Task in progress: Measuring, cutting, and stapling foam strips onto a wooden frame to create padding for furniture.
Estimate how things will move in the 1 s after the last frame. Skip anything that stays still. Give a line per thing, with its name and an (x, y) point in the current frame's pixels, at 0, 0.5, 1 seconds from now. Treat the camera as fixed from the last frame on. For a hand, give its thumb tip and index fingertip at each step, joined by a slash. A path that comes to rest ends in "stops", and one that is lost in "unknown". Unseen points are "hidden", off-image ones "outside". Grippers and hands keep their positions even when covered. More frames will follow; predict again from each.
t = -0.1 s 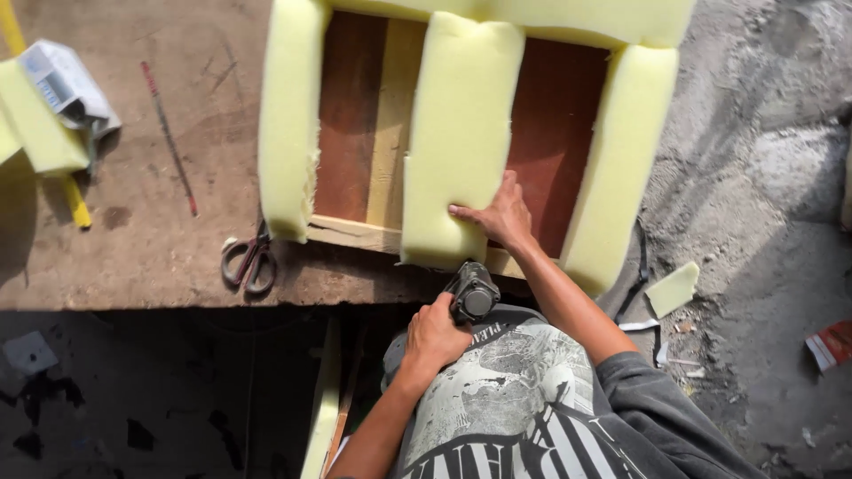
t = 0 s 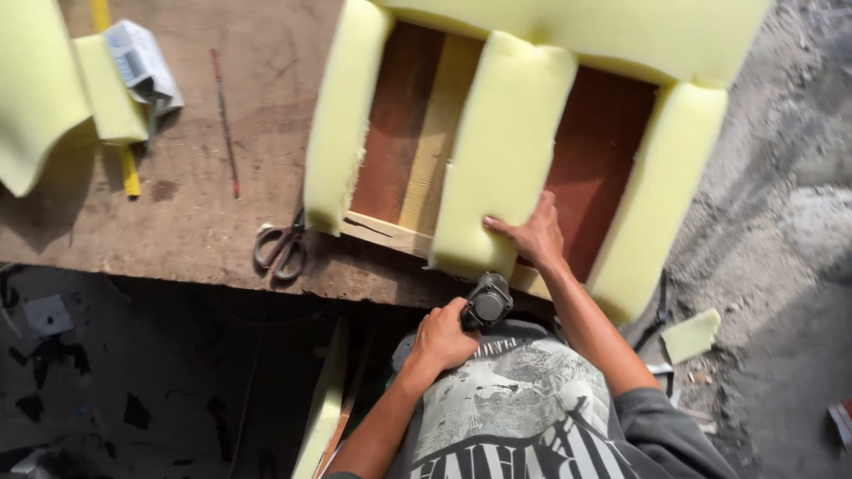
black pneumatic staple gun: (485, 303) (214, 239) (186, 207)
dark-handled scissors: (284, 245) (284, 245) (263, 203)
left hand: (470, 330)/(468, 317) (241, 245)/(201, 231) (285, 225)/(271, 199)
right hand: (487, 223)/(537, 195) (469, 272)/(516, 204) (483, 231)/(525, 204)

